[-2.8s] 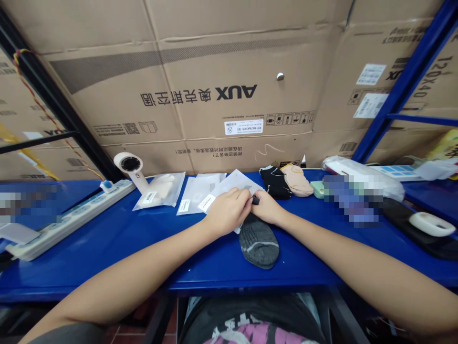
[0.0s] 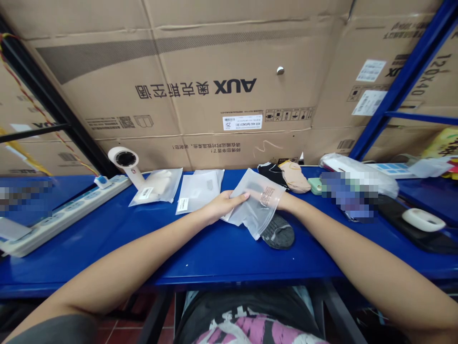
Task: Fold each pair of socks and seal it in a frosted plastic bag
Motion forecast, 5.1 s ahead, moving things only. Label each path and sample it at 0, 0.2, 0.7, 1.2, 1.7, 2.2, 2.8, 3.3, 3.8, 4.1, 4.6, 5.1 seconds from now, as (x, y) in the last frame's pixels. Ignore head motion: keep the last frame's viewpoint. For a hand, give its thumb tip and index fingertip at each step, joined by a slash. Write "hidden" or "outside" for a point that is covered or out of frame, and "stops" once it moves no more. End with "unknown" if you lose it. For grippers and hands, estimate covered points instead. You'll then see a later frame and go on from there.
dark gray pair of socks: (270, 222) (265, 215) (264, 197) (249, 201) (256, 193) (258, 196) (256, 185) (250, 185) (252, 184) (254, 184) stops
frosted plastic zip bag: (251, 203) (248, 195) (251, 177) (252, 180) (250, 177) (247, 180) (248, 181) (246, 183) (250, 182) (252, 182) (252, 182) (257, 180)
left hand: (251, 194)/(250, 200) (247, 188)/(246, 194) (224, 168)/(241, 178) (243, 192)/(244, 192) (248, 193)/(250, 195) (247, 192)/(251, 192) (253, 194)/(259, 199) (244, 186)/(247, 179) (251, 191)/(250, 177) (253, 195)/(255, 183) (259, 203)/(260, 188) (233, 176)/(240, 177)

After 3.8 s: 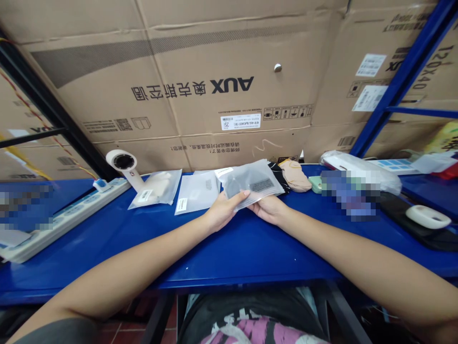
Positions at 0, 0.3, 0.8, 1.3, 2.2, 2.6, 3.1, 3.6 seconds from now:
dark gray pair of socks: (252, 184) (254, 184) (254, 185) (256, 182) (253, 193) (256, 195) stops
frosted plastic zip bag: (250, 183) (252, 182) (252, 182) (257, 180) (256, 193) (259, 195) stops
left hand: (250, 191)/(250, 177) (253, 195)/(254, 183) (259, 203)/(260, 188) (232, 176)/(239, 178) (257, 210)/(248, 187) (261, 215)/(251, 188) (255, 199)/(255, 193) (258, 201)/(254, 191)
right hand: (238, 192)/(238, 181) (239, 188)/(235, 179) (241, 193)/(232, 189) (250, 176)/(245, 173) (250, 184)/(247, 177) (252, 182)/(251, 177) (252, 177)/(251, 176) (254, 174)/(252, 172)

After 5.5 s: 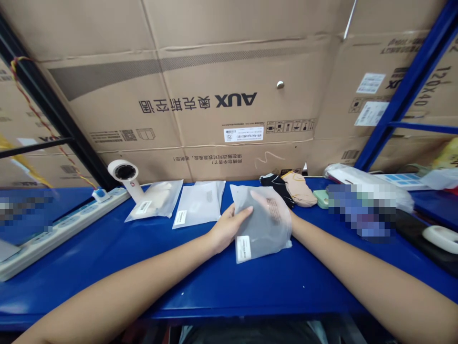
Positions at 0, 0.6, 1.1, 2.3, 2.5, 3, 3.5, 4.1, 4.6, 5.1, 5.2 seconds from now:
dark gray pair of socks: (258, 226) (248, 216) (248, 218) (238, 240) (243, 238) (247, 235) (257, 228) (260, 223) (250, 225) (249, 225) (245, 222)
frosted plastic zip bag: (260, 224) (250, 213) (251, 215) (241, 235) (246, 234) (248, 232) (251, 228) (261, 223) (252, 223) (251, 224) (247, 221)
left hand: (257, 210)/(253, 204) (235, 193)/(244, 197) (243, 196)/(249, 200) (251, 221)/(254, 206) (253, 224)/(261, 211) (256, 226)/(263, 218) (260, 231)/(269, 218) (259, 235)/(264, 210) (235, 200)/(234, 209) (237, 201)/(229, 213) (235, 198)/(226, 211)
right hand: (252, 200)/(250, 202) (247, 200)/(248, 201) (246, 216)/(254, 213) (234, 263)/(218, 240) (229, 261)/(220, 235) (233, 257)/(226, 243) (223, 260)/(215, 237) (231, 249)/(231, 231) (231, 256)/(224, 230) (229, 253)/(224, 229) (231, 250)/(224, 224)

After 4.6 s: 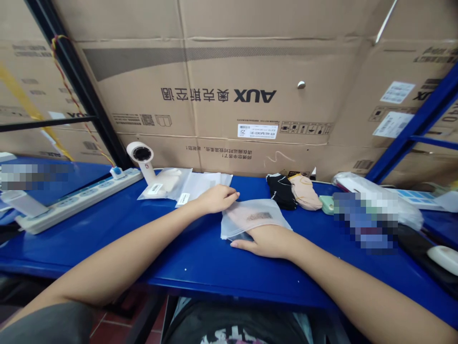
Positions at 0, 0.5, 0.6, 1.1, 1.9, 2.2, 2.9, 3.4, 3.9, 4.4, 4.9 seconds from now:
dark gray pair of socks: (252, 219) (251, 219) (248, 216) (244, 216) (247, 208) (248, 208) (247, 199) (246, 201) (235, 178) (256, 189) (250, 206)
frosted plastic zip bag: (254, 218) (253, 218) (250, 215) (245, 213) (249, 204) (250, 206) (248, 195) (248, 197) (236, 177) (258, 186) (251, 205)
left hand: (240, 194)/(238, 203) (242, 195)/(233, 206) (241, 192)/(230, 203) (239, 196)/(238, 190) (248, 188)/(241, 179) (251, 194)/(252, 194) (244, 180)/(249, 184) (239, 175)/(247, 183) (222, 167)/(226, 166) (245, 195)/(242, 188) (239, 194)/(244, 188)
right hand: (232, 244)/(227, 220) (231, 241)/(227, 219) (233, 238)/(228, 215) (235, 232)/(235, 205) (249, 208)/(241, 185) (270, 188)/(261, 190) (254, 188)/(253, 193) (253, 189)/(251, 193) (263, 183)/(266, 188) (288, 171)/(289, 175) (274, 186)/(267, 187)

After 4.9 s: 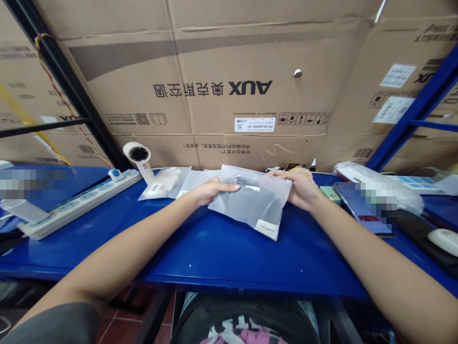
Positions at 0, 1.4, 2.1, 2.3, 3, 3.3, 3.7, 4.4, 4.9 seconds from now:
dark gray pair of socks: (250, 201) (247, 222) (258, 229) (261, 232) (250, 222) (245, 219) (232, 224) (221, 241) (215, 241)
frosted plastic zip bag: (252, 200) (249, 221) (261, 229) (264, 232) (252, 221) (247, 218) (233, 222) (222, 239) (218, 238)
left hand: (239, 189)/(243, 183) (250, 198)/(246, 191) (257, 201)/(253, 197) (260, 205)/(255, 200) (253, 193)/(248, 187) (250, 196)/(245, 186) (241, 194)/(232, 197) (245, 203)/(242, 207) (250, 203)/(238, 211)
right hand: (274, 179)/(267, 181) (246, 217)/(244, 206) (252, 211)/(251, 209) (252, 210)/(251, 208) (258, 224)/(253, 219) (258, 235)/(253, 228) (242, 230)/(239, 217) (233, 266)/(210, 237) (222, 268)/(197, 249)

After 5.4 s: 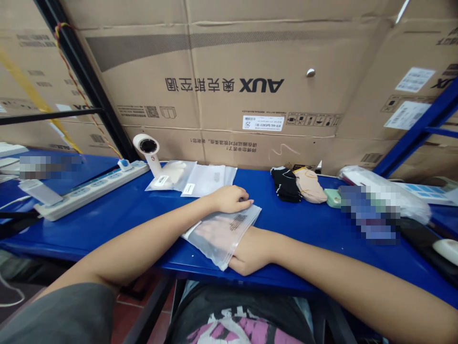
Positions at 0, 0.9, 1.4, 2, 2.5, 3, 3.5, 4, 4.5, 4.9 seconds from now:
dark gray pair of socks: (219, 236) (220, 235) (221, 231) (227, 230) (252, 226) (249, 191) (245, 201) (245, 199) (252, 194) (259, 195)
frosted plastic zip bag: (222, 234) (222, 233) (223, 229) (228, 226) (253, 227) (251, 190) (246, 198) (246, 197) (253, 193) (260, 196)
left hand: (253, 203)/(242, 209) (254, 203)/(243, 209) (251, 192)/(250, 198) (257, 199)/(257, 196) (252, 190)/(241, 192) (232, 167)/(226, 165) (271, 177)/(269, 175) (259, 172)/(254, 177) (228, 160)/(222, 168) (225, 169)/(220, 169)
right hand: (222, 258)/(196, 248) (221, 256)/(197, 242) (220, 242)/(212, 219) (238, 229)/(225, 217) (265, 188)/(261, 189) (275, 172)/(274, 174) (268, 181)/(266, 187) (277, 179)/(279, 190) (286, 173)/(282, 184) (276, 187)/(272, 193)

